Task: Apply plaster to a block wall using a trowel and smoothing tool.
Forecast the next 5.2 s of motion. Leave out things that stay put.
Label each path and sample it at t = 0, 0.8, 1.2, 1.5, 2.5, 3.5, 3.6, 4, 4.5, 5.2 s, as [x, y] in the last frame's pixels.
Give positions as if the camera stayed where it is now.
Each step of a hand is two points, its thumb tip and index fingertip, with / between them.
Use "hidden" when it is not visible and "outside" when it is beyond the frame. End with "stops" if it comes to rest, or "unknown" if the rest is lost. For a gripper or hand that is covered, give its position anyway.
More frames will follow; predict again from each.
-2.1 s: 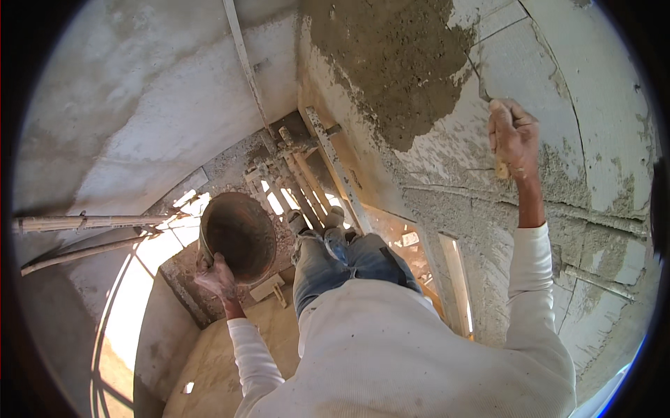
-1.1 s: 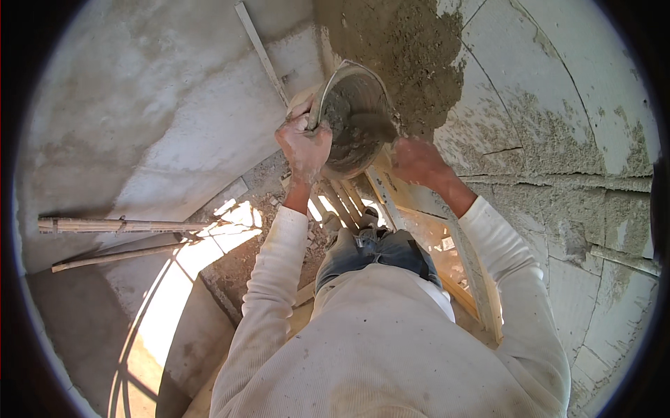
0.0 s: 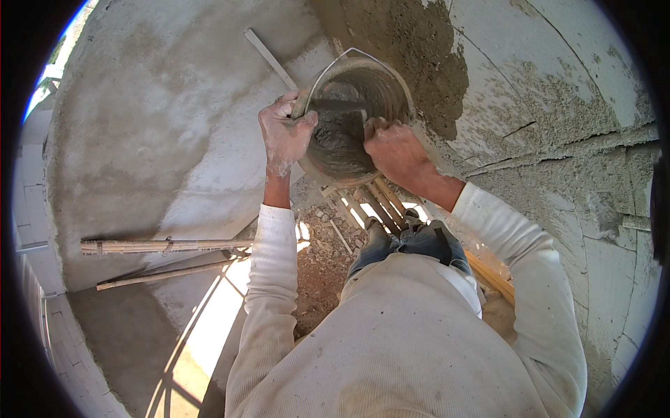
steel trowel with wooden handle: [345, 109] [372, 97] [363, 102] [372, 129] [361, 176] [389, 143] [375, 137] [369, 146] [361, 146] outside
mortar-coated orange bucket: [356, 120] [362, 107] [355, 115] [361, 118] [331, 185] [357, 139] [358, 138] [358, 133] [354, 122] [307, 226]
left hand: [307, 118]/[312, 108] [331, 111]/[331, 103] [328, 119]/[331, 104] [332, 129]/[337, 114] [310, 200]/[307, 192] [331, 153]/[329, 142] [331, 146]/[329, 134] [329, 149]/[332, 136] [320, 155]/[320, 153] [292, 239]/[290, 237]
right hand: [381, 145]/[379, 132] [388, 131]/[387, 133] [385, 146]/[387, 132] [387, 136]/[396, 140] [409, 184]/[418, 180] [416, 164]/[414, 152] [407, 165]/[405, 154] [389, 160]/[400, 151] [379, 162]/[390, 172] outside

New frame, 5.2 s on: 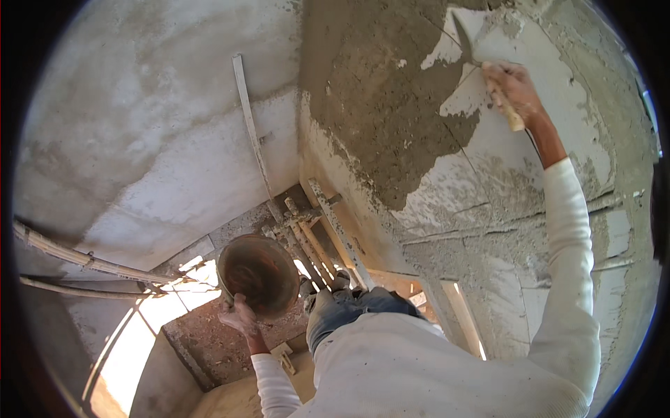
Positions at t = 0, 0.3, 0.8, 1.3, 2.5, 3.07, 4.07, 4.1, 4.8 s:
steel trowel with wooden handle: [476, 61] [395, 163] [341, 214] [343, 237] [324, 198] [337, 178] [344, 191] [344, 194] [351, 183]
mortar-coated orange bucket: [258, 276] [283, 239] [338, 191] [277, 197] [335, 198] [345, 185] [359, 177] stops
left hand: [241, 288]/[239, 285] [256, 259]/[256, 255] [310, 199]/[310, 195] [243, 219]/[246, 214] [290, 200]/[295, 194] [303, 183]/[306, 173] [320, 173]/[328, 164] [318, 173]/[325, 164] [323, 178]/[322, 170]
right hand: [481, 66]/[482, 76] [421, 172]/[423, 175] [368, 223]/[374, 224] [377, 263]/[392, 260] [351, 230]/[349, 224] [369, 214]/[368, 213] [370, 228]/[369, 224] [371, 224]/[370, 220] [365, 224]/[370, 217]

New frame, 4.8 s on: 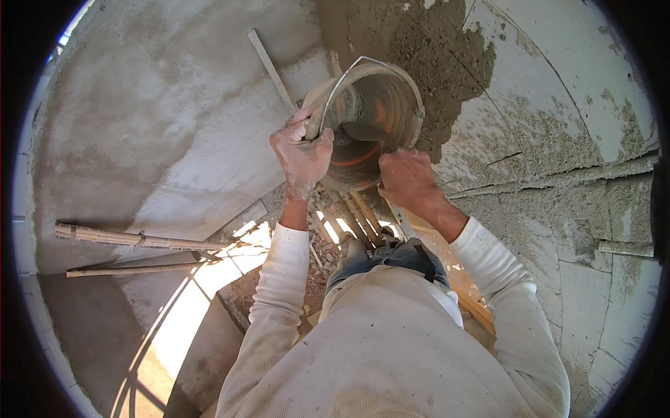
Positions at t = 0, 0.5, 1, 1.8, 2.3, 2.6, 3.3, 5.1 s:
steel trowel with wooden handle: [366, 134] [380, 105] [340, 140] [422, 114] [379, 55] outside [455, 255] [439, 307]
mortar-coated orange bucket: [364, 123] [359, 121] [363, 130] [303, 217] [294, 246] [292, 269] [314, 228] hidden
left hand: [326, 130]/[325, 123] [333, 130]/[336, 118] [310, 153]/[306, 153] [281, 228]/[284, 233] [278, 269]/[279, 268] [277, 286]/[275, 282] [292, 256]/[289, 262] [333, 233]/[333, 235]
right hand: [384, 176]/[390, 169] [391, 134]/[391, 133] [363, 162]/[375, 172] [441, 144]/[451, 145] [412, 57]/[412, 69] [445, 14]/[437, 16] [450, 271]/[451, 271] [432, 319]/[431, 321]

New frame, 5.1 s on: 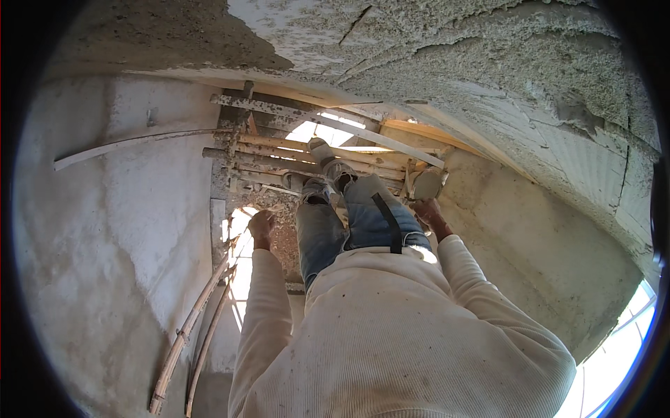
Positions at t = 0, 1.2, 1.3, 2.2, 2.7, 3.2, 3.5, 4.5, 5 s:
right hand: [411, 205]/[413, 206] [392, 160]/[395, 163] [394, 165]/[396, 167] [366, 227]/[369, 227] [377, 236]/[377, 239] [422, 214]/[422, 216] [433, 202]/[432, 205] [441, 247]/[441, 246] [434, 221]/[431, 223]

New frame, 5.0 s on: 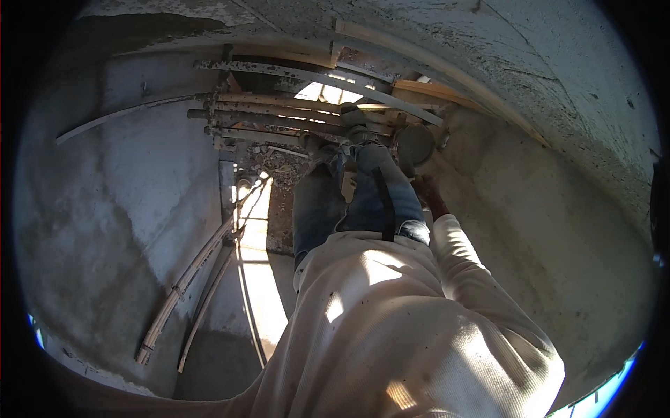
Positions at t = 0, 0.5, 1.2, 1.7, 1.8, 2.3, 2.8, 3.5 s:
steel trowel with wooden handle: hidden [429, 137] [416, 142] [432, 131] [425, 125] [317, 121] [291, 133] [291, 147]
bucket full of wet mortar: [415, 145] [415, 145] [415, 145] [412, 129] [405, 121] [321, 100] [283, 113] [286, 117]
right hand: [414, 182]/[413, 185] [445, 152]/[452, 148] [421, 140]/[423, 132] [423, 146]/[428, 145] [413, 146]/[419, 145] [337, 120]/[340, 115] [293, 117]/[289, 115] [298, 133]/[296, 130]

